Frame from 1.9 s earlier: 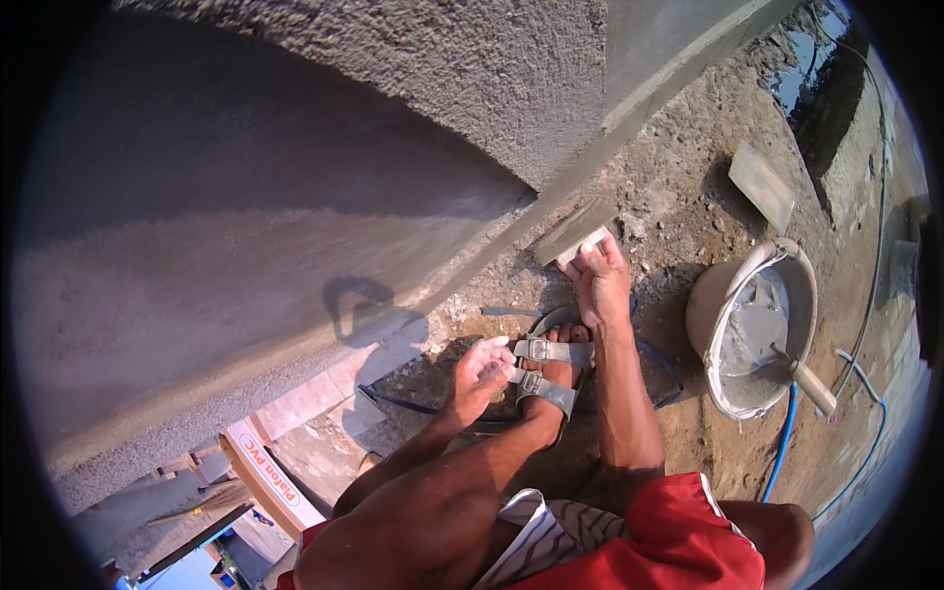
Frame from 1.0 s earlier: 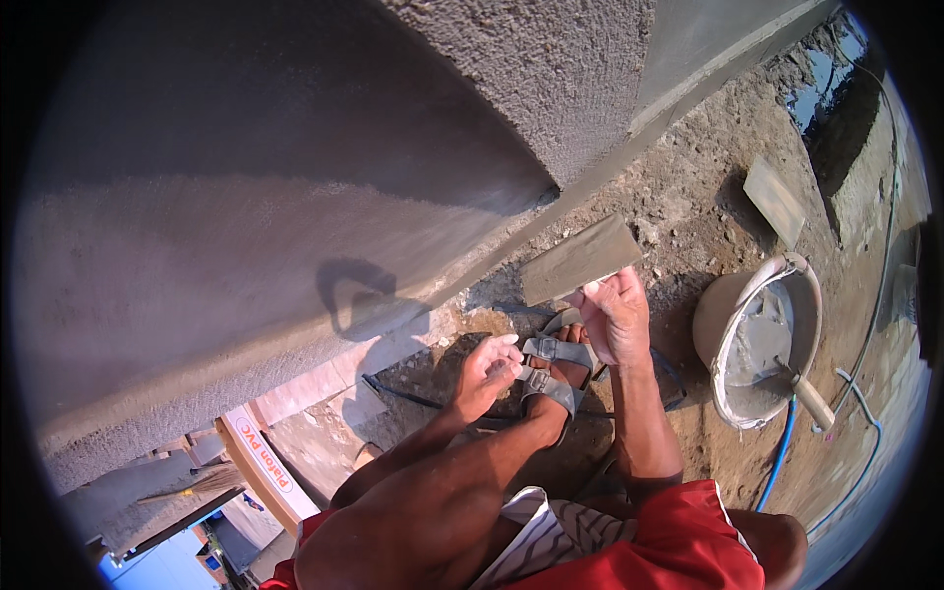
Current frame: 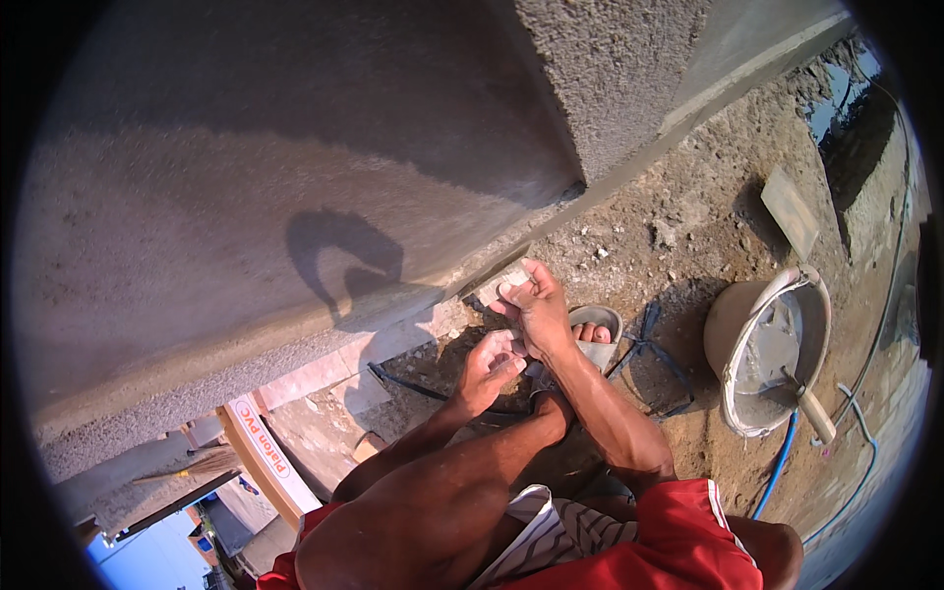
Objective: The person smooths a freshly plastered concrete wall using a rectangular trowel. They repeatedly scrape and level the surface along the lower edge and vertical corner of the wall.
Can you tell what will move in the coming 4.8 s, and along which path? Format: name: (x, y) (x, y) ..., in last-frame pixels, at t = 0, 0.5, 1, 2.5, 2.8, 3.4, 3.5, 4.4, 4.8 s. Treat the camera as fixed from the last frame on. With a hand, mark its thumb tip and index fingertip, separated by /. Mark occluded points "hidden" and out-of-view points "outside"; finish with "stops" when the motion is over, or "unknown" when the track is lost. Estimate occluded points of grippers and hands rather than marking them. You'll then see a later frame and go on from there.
rectangular plastering trowel with white handle: (497, 276) (530, 276) (493, 276) (509, 298) (483, 294) (477, 289) (464, 298) (484, 285) (466, 323)
left hand: (519, 363)/(518, 337) (518, 364)/(515, 336) (518, 363)/(516, 337) (507, 372)/(505, 347) (501, 382)/(500, 358) (507, 377)/(506, 353) (506, 376)/(505, 352) (505, 375)/(504, 350) (507, 374)/(505, 342)
right hand: (507, 285)/(514, 263) (538, 287)/(541, 263) (503, 288)/(509, 262) (521, 311)/(519, 289) (494, 305)/(492, 285) (489, 295)/(491, 278) (474, 302)/(476, 283) (495, 294)/(500, 271) (483, 339)/(480, 318)

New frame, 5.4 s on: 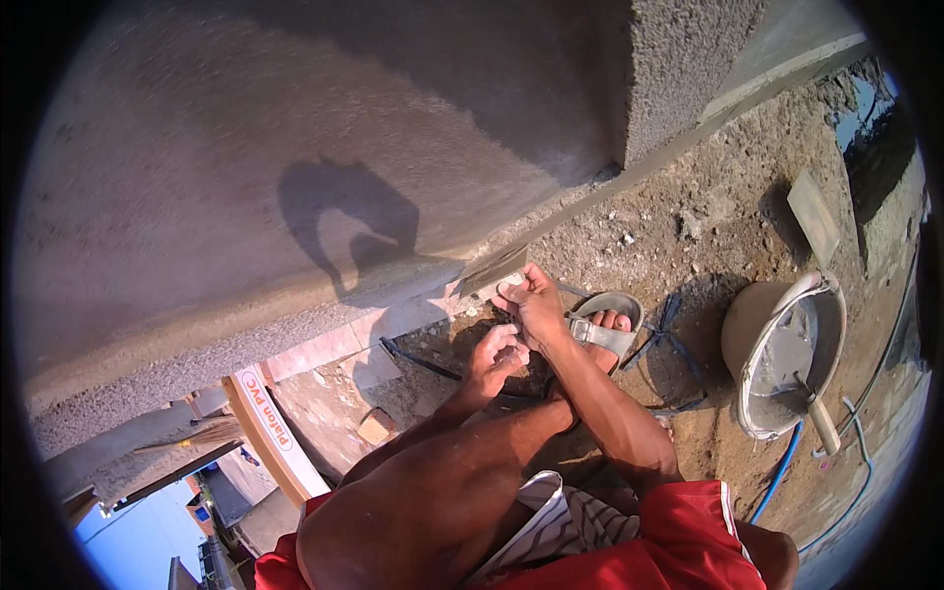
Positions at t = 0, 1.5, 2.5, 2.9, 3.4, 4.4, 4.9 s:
rectangular plastering trowel with white handle: (494, 274) (463, 292) (485, 275) (522, 278) (501, 267) (529, 255) (589, 272)
right hand: (505, 284)/(507, 267) (486, 309)/(488, 285) (498, 285)/(503, 266) (531, 295)/(533, 274) (512, 279)/(515, 262) (541, 263)/(545, 246) (606, 293)/(609, 241)

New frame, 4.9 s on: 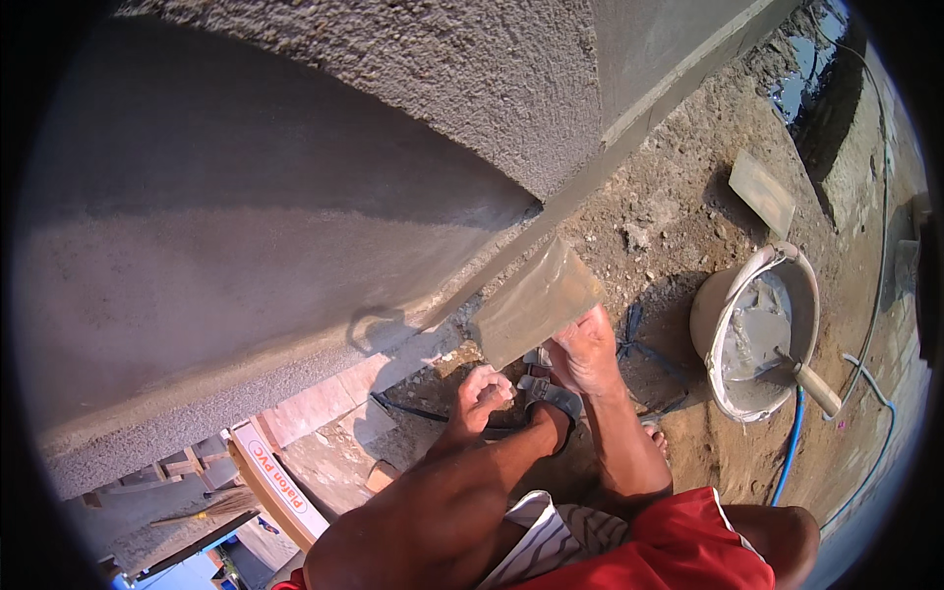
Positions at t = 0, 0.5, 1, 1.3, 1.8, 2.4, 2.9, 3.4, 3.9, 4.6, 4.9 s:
rectangular plastering trowel with white handle: (537, 302) (583, 233) (571, 226) (568, 223) (624, 198) (606, 196) (678, 161) (664, 157) (662, 133) (723, 130) (721, 116)
left hand: (505, 392)/(503, 372) (511, 383)/(507, 357) (509, 382)/(506, 357) (508, 382)/(505, 356) (507, 380)/(503, 355) (503, 379)/(500, 355) (504, 375)/(500, 350) (503, 363)/(500, 341) (505, 360)/(503, 337) (548, 358)/(546, 327) (585, 378)/(593, 346)
right hand: (554, 318)/(553, 271) (590, 241)/(594, 221) (581, 234)/(583, 215) (580, 230)/(584, 208) (641, 217)/(642, 178) (619, 202)/(619, 185) (696, 178)/(689, 147) (672, 164)/(670, 148) (671, 140)/(674, 123) (728, 137)/(732, 125) (726, 123)/(730, 112)

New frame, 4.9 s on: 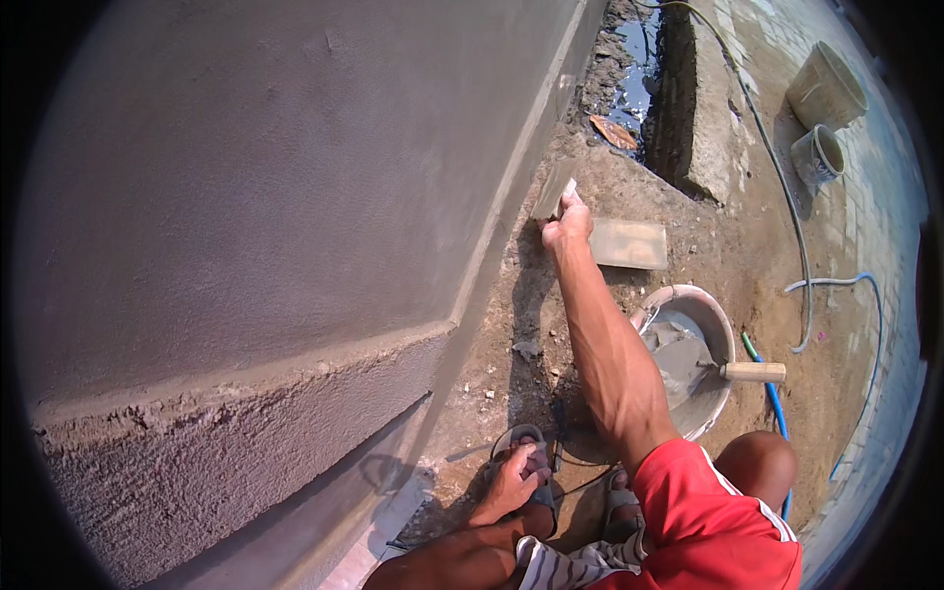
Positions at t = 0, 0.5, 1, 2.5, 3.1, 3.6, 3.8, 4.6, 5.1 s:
rectangular plastering trowel with white handle: (556, 190) (543, 178) (559, 122) (553, 150) (578, 133) (548, 144) (567, 100) (561, 116) (575, 123)
right hand: (562, 196)/(563, 180) (548, 185)/(550, 169) (571, 133)/(580, 116) (560, 155)/(558, 142) (585, 138)/(582, 124) (555, 147)/(556, 132) (581, 111)/(578, 93) (563, 122)/(563, 110) (583, 126)/(581, 118)

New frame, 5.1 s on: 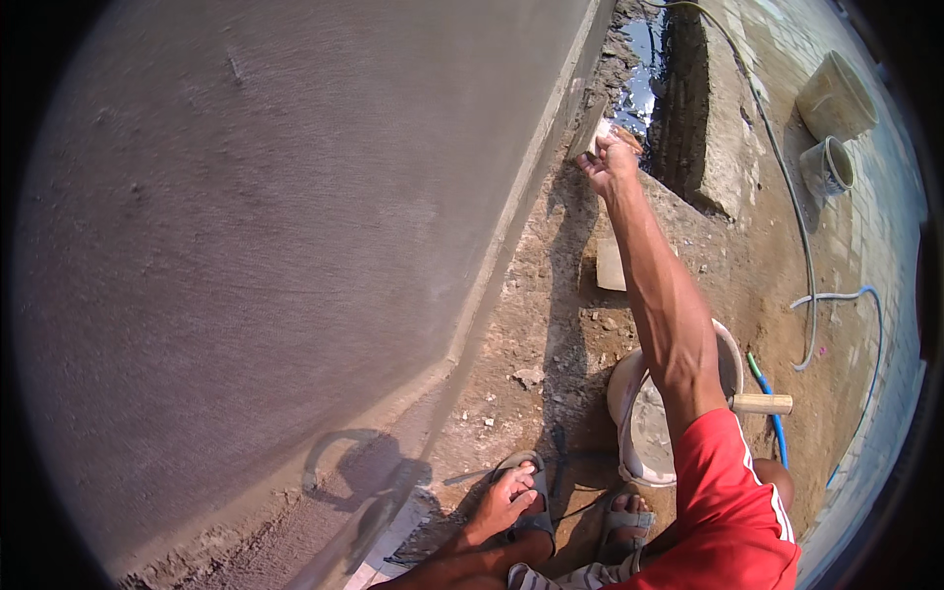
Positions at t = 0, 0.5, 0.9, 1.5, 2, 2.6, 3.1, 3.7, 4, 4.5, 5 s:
rectangular plastering trowel with white handle: (590, 130) (587, 95) (606, 115) (570, 150) (586, 174) (537, 215) (563, 254) (521, 266) (586, 225) (610, 117) (579, 113)
right hand: (599, 134)/(597, 124) (592, 102)/(589, 87) (622, 122)/(618, 108) (576, 156)/(575, 138) (599, 181)/(595, 165) (554, 221)/(554, 199) (575, 262)/(578, 238) (531, 277)/(534, 247) (601, 245)/(594, 210) (618, 123)/(612, 111) (584, 120)/(583, 112)

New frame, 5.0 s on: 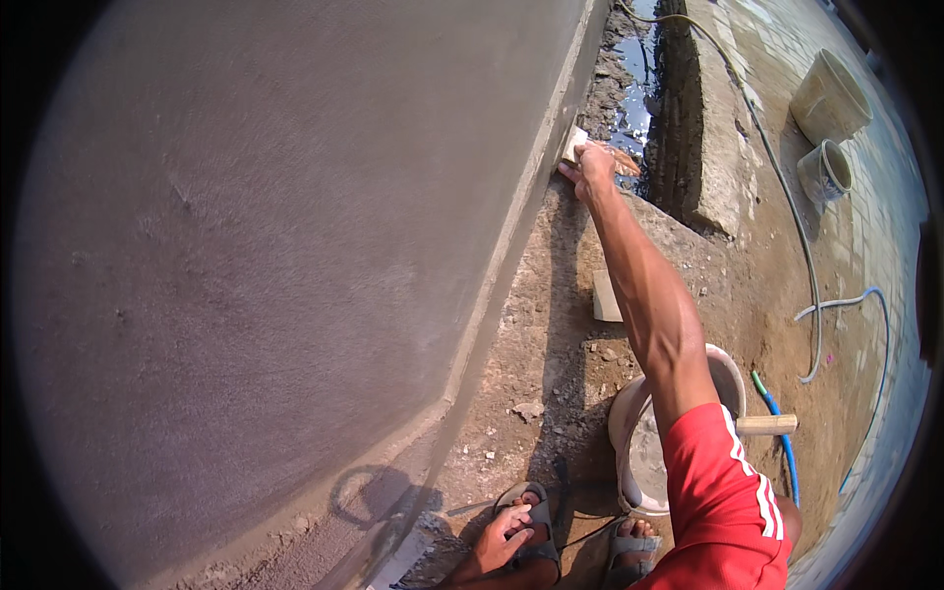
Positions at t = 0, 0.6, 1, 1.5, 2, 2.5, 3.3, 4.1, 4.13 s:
rectangular plastering trowel with white handle: (571, 140) (584, 143) (578, 118) (601, 121) (578, 124) (606, 104) (610, 81) (885, 285) (894, 293)
left hand: (531, 532)/(528, 508) (531, 529)/(527, 505) (528, 531)/(525, 507) (530, 530)/(527, 507) (528, 533)/(525, 511) (529, 531)/(525, 508) (531, 528)/(528, 506) (526, 515)/(520, 491) (522, 516)/(517, 489)
right hand: (577, 147)/(576, 138) (590, 148)/(590, 141) (579, 128)/(576, 120) (608, 126)/(603, 114) (583, 131)/(581, 125) (614, 114)/(606, 99) (632, 92)/(618, 75) (897, 289)/(887, 254) (905, 303)/(897, 269)

